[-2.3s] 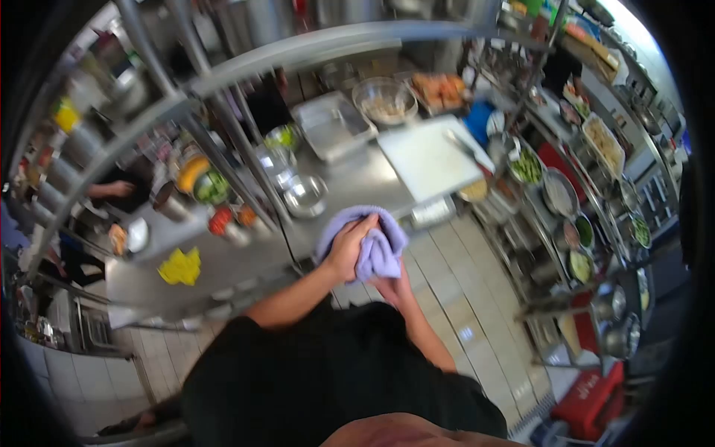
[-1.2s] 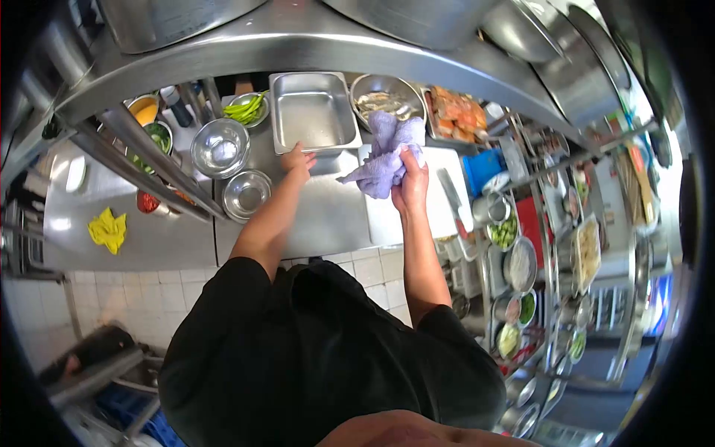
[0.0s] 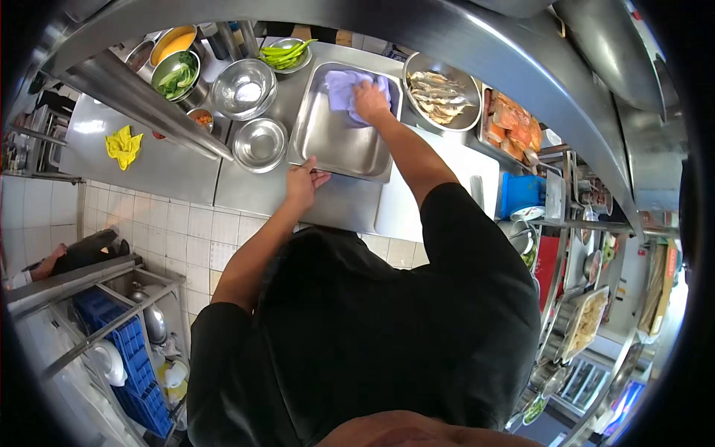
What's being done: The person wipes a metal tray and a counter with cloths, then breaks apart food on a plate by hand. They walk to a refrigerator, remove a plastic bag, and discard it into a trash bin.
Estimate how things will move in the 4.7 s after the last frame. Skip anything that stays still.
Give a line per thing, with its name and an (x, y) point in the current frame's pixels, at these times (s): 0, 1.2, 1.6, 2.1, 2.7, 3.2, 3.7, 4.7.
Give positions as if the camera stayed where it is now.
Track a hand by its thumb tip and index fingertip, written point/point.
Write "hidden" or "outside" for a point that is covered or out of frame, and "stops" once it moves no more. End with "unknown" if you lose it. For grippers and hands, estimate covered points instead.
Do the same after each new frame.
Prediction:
purple cloth: (352, 94) (275, 190) (170, 168) hidden hidden hidden hidden hidden
rectangular metal tray: (344, 123) (349, 90) stops
small steel bowl: hidden (85, 89) (85, 89) (85, 89) (85, 89) (87, 88) (84, 96) (163, 73)
left hand: (314, 157)/(316, 163) (248, 223)/(255, 216) (169, 264)/(174, 255) (142, 249)/(149, 244) (85, 169)/(90, 166) (91, 99)/(87, 95) (84, 106)/(84, 108) (123, 102)/(125, 88)
right hand: (357, 100)/(358, 96) (244, 209)/(247, 187) (68, 317)/(36, 249) unknown

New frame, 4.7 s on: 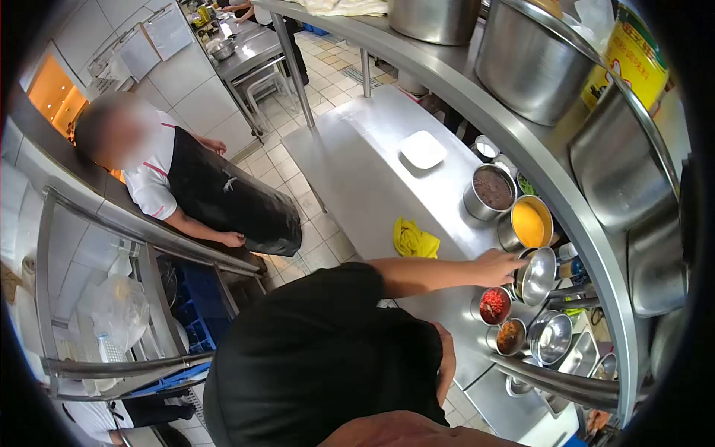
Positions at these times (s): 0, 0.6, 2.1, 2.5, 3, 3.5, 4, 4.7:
white square plate: (422, 150) (422, 150) (422, 150) (421, 148) (416, 132) stops
left hand: (512, 282)/(521, 267) (369, 279)/(372, 275) (345, 233)/(345, 222) (417, 172)/(418, 162) (415, 150)/(411, 147) (368, 222)/(370, 204) (357, 242)/(367, 212) (351, 246)/(367, 213)
right hand: (425, 334)/(425, 324) (423, 319)/(429, 311) (411, 338)/(438, 335) stops

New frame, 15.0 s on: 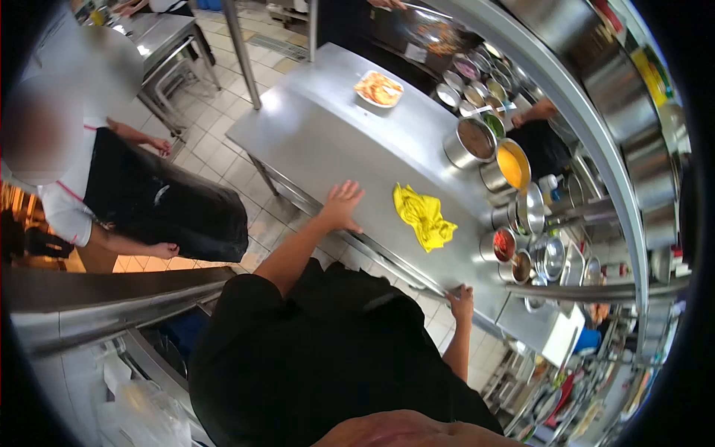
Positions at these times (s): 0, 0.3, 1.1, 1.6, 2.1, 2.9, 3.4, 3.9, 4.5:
left hand: (358, 231)/(362, 191) (359, 232)/(359, 191) (342, 236)/(339, 209) (307, 321)/(301, 317) (330, 312)/(323, 310) (325, 322)/(319, 321) (322, 322)/(316, 321) (319, 325)/(313, 324) (292, 301)/(286, 297)

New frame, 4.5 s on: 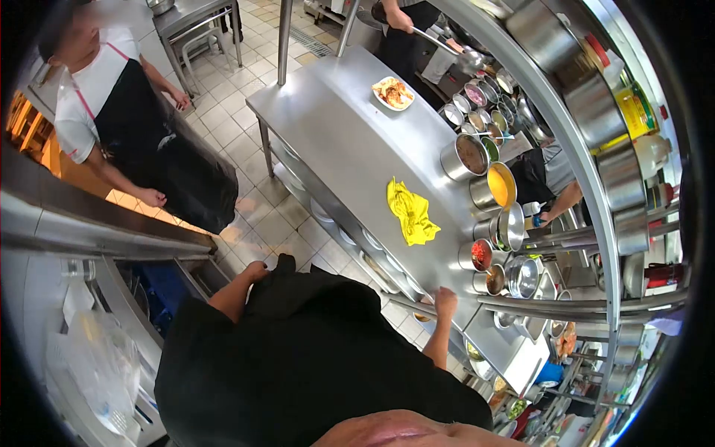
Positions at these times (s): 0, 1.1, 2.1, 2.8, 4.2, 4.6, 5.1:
white square plate: (393, 94) (391, 94) (330, 100) (332, 93) (329, 92) (333, 95) (332, 87)
orange cooked shrimp: (393, 93) (392, 92) (329, 98) (335, 90) stops
left hand: (269, 271)/(264, 267) (238, 188)/(236, 188) (311, 97)/(311, 95) (334, 102)/(326, 106) (310, 105)/(323, 100) (316, 102)/(320, 102) (317, 98)/(322, 93)
right hand: (433, 289)/(438, 288) (395, 109)/(394, 109) (350, 125)/(352, 129) (327, 104)/(335, 104) (342, 120)/(347, 106) (340, 116)/(345, 107) (344, 110)/(350, 105)

